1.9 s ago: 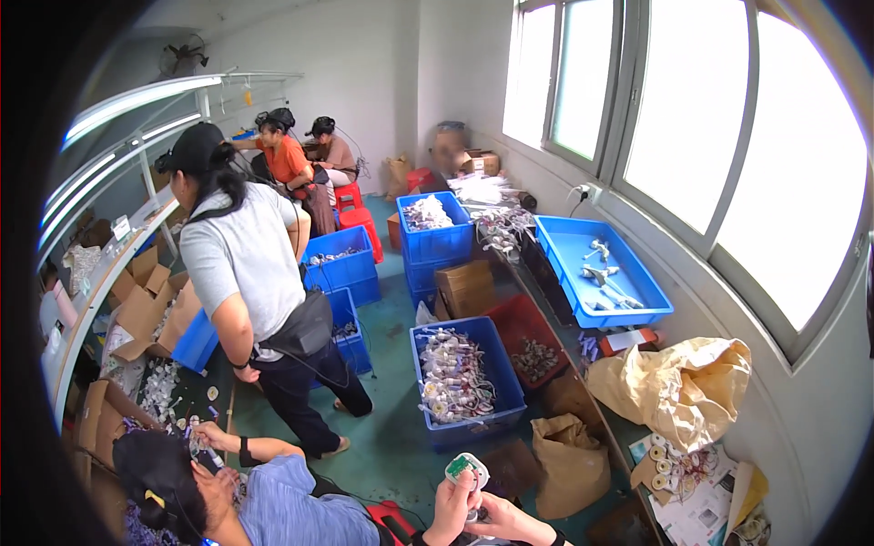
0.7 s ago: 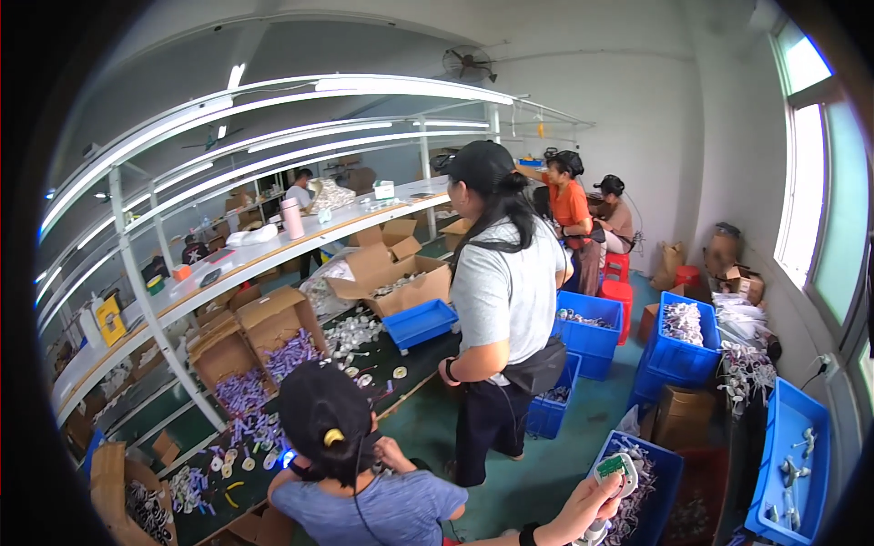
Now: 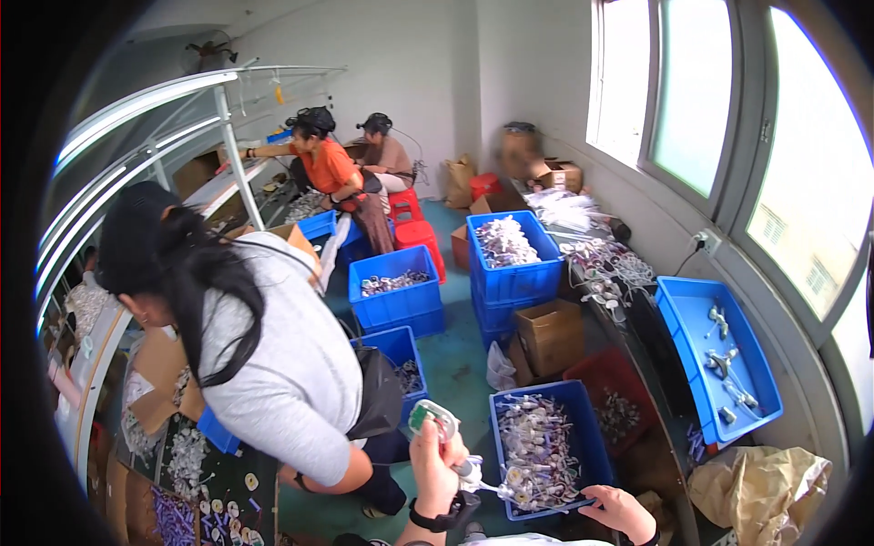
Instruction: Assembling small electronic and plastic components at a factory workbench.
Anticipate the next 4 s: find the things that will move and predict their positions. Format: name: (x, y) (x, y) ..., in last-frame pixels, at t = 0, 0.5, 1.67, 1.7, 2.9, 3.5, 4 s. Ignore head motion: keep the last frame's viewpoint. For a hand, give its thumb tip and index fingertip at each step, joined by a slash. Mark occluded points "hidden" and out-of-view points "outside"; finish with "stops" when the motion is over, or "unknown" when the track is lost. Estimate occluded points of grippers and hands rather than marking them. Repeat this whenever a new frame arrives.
white pump assembly with green circuit board: (433, 420) (463, 317) (480, 237) (482, 235) (504, 204) (511, 201) (502, 229)
left hand: (424, 423)/(456, 429) (455, 314)/(478, 324) (477, 231)/(488, 246) (477, 229)/(489, 244) (502, 199)/(501, 210) (510, 199)/(508, 205) (505, 236)/(504, 232)
right hand: (580, 511)/(584, 495) (637, 525)/(646, 517) (560, 407)/(572, 409) (561, 404)/(572, 406) (551, 280)/(561, 287) (604, 264)/(610, 268) (619, 260)/(620, 263)

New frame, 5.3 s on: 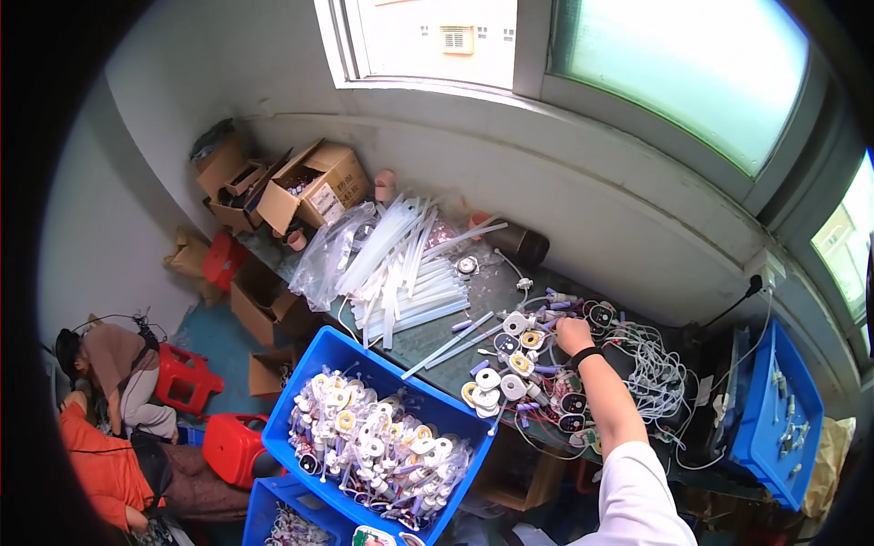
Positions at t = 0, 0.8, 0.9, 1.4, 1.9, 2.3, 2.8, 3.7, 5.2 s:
white pump assembly with green circuit board: (373, 538) (393, 504) (403, 481) (481, 326) (496, 329) (493, 341) (492, 346) (496, 352) (513, 282)
white charging cable: (557, 325) (555, 312) (553, 314) (542, 336) (533, 343) (521, 348) (513, 349) (515, 353) hidden
left hand: (375, 543)/outside (394, 510)/(408, 533) (407, 490)/(422, 506) (493, 327)/(497, 344) (504, 341)/(493, 334) (502, 350)/(509, 326) (499, 357)/(510, 333) (495, 359)/(511, 339) (507, 338)/(512, 323)
right hand: (563, 328)/(565, 328) (556, 320)/(564, 319) (551, 323)/(561, 319) (544, 343)/(545, 338) (534, 350)/(534, 341) (526, 351)/(526, 349) (518, 353)/(520, 355) (518, 354)/(519, 357) (587, 319)/(581, 321)

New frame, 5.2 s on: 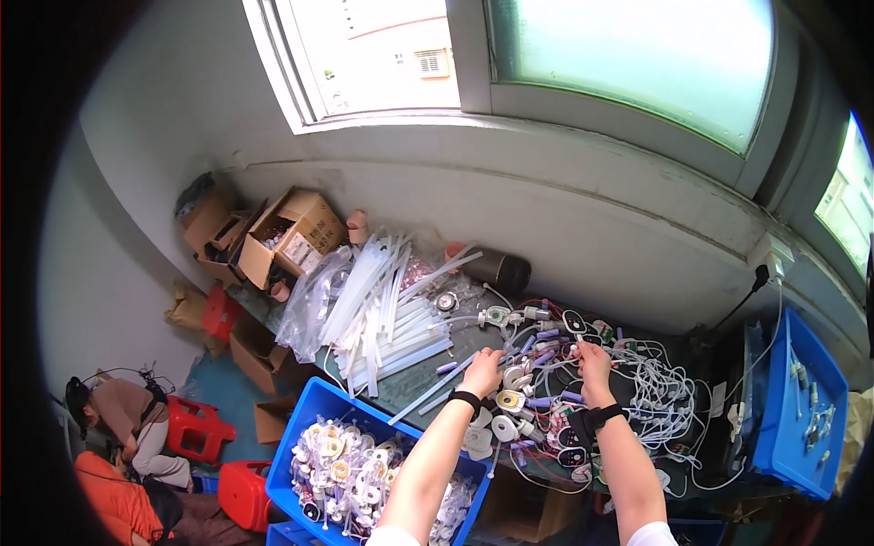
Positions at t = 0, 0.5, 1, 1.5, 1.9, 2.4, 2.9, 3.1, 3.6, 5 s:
white charging cable: hidden hidden (516, 365) (540, 383) (524, 377) (518, 388) (522, 381) (490, 401) (484, 451) hidden
left hand: (501, 371)/(504, 355) (519, 402)/(519, 382) (526, 418)/(529, 396) (514, 414)/(526, 398) (511, 381)/(511, 376) (491, 393)/(486, 385) (496, 368)/(502, 369) (461, 404)/(466, 403) (470, 466)/(476, 465) unknown
right hand: (582, 342)/(577, 345) (565, 360)/(587, 335) (514, 364)/(521, 363) (545, 351)/(547, 353) (544, 367)/(545, 368) (569, 364)/(568, 367) (556, 389)/(559, 382) (562, 429)/(564, 414) (605, 540)/(607, 531) unknown

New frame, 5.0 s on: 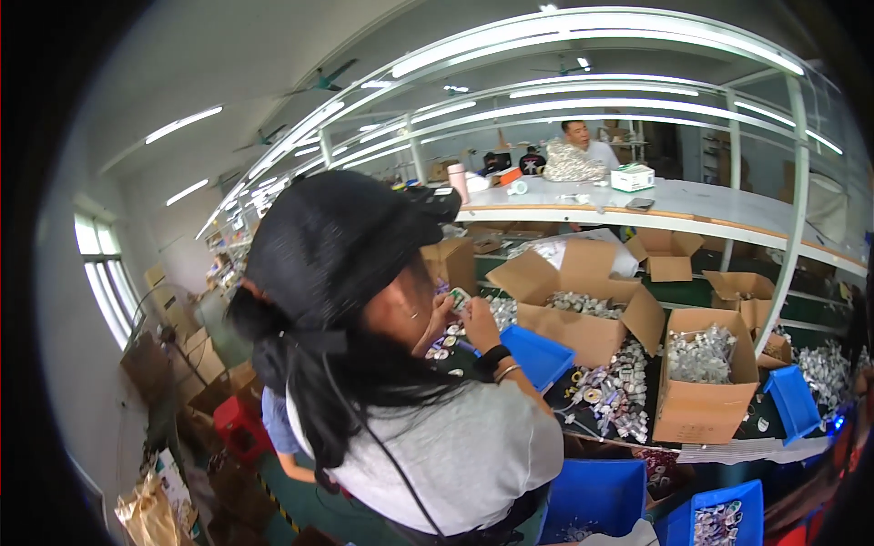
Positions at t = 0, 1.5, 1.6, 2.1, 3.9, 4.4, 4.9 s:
left hand: outside outside outside (374, 531)/(376, 529) (265, 453)/(269, 448) (238, 414)/(243, 408) (248, 437)/(250, 436)
right hand: (418, 377)/(421, 370) (513, 328)/(519, 320) (513, 322)/(520, 314) outside (542, 325)/(533, 325) (353, 434)/(364, 428) (332, 334)/(342, 330)

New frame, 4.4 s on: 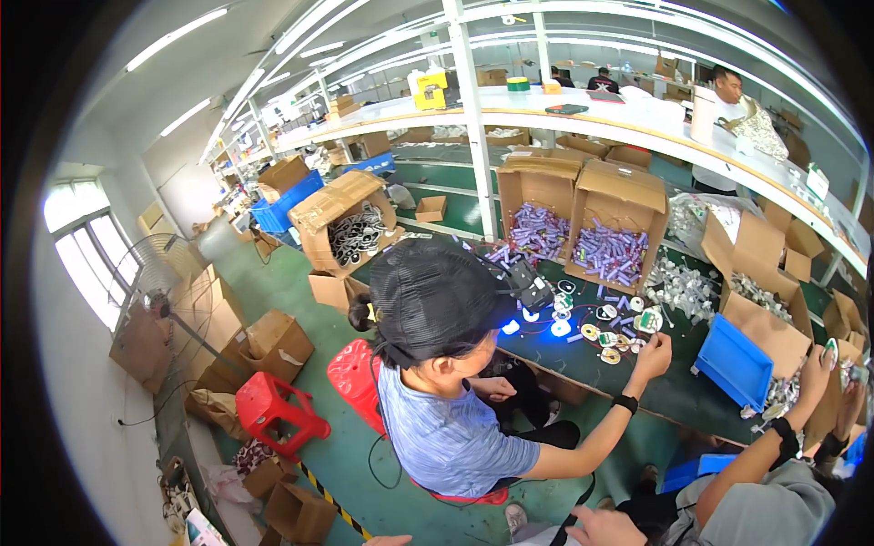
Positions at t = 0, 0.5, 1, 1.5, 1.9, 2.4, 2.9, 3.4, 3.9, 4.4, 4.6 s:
black-faced module with green circuit board: hidden hidden hidden (539, 296) (543, 280) (560, 275) (560, 278) (560, 278) (560, 278) hidden hidden
white module with blue LED: hidden hidden hidden (527, 311) (527, 311) (527, 311) (527, 311) (527, 314) (527, 297) (565, 224) (568, 217)
left hand: outside/(408, 540) outside/(401, 543) outside/(427, 545) (496, 379)/(501, 381) (497, 376)/(497, 380) (498, 381)/(500, 382) (501, 390)/(504, 388) (496, 386)/(504, 382) (460, 398)/(455, 397) (477, 482)/(476, 482) (476, 487)/(477, 486)
right hand: (609, 502)/(620, 486) (599, 342)/(611, 332) (552, 300)/(557, 300) (532, 308)/(550, 294) (540, 288)/(549, 283) (555, 281)/(562, 276) (617, 320)/(623, 311) (522, 320)/(533, 316) (524, 301)/(524, 301) (566, 227)/(559, 226) (569, 221)/(561, 219)

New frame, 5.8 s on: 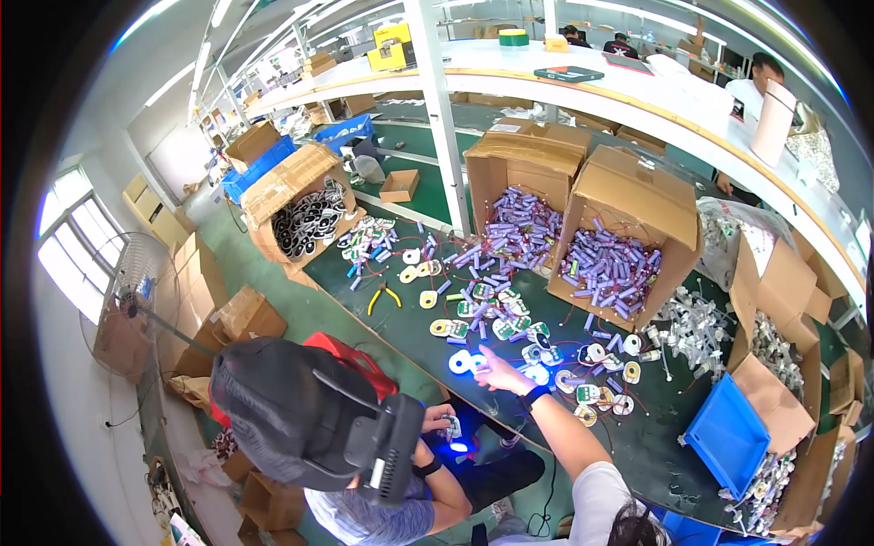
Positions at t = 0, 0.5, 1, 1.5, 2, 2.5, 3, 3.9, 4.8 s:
black-faced module with white rim: hidden (545, 342) (540, 348) (533, 305) (538, 273) (553, 272) (562, 276) (543, 273) (548, 288)
right hand: (480, 371)/(483, 344) (539, 349)/(555, 334) (541, 347)/(552, 337) (535, 302)/(544, 297) (546, 264)/(554, 257) (557, 259)/(564, 255) (570, 263)/(576, 262) (554, 258)/(561, 257) (561, 272)/(566, 271)

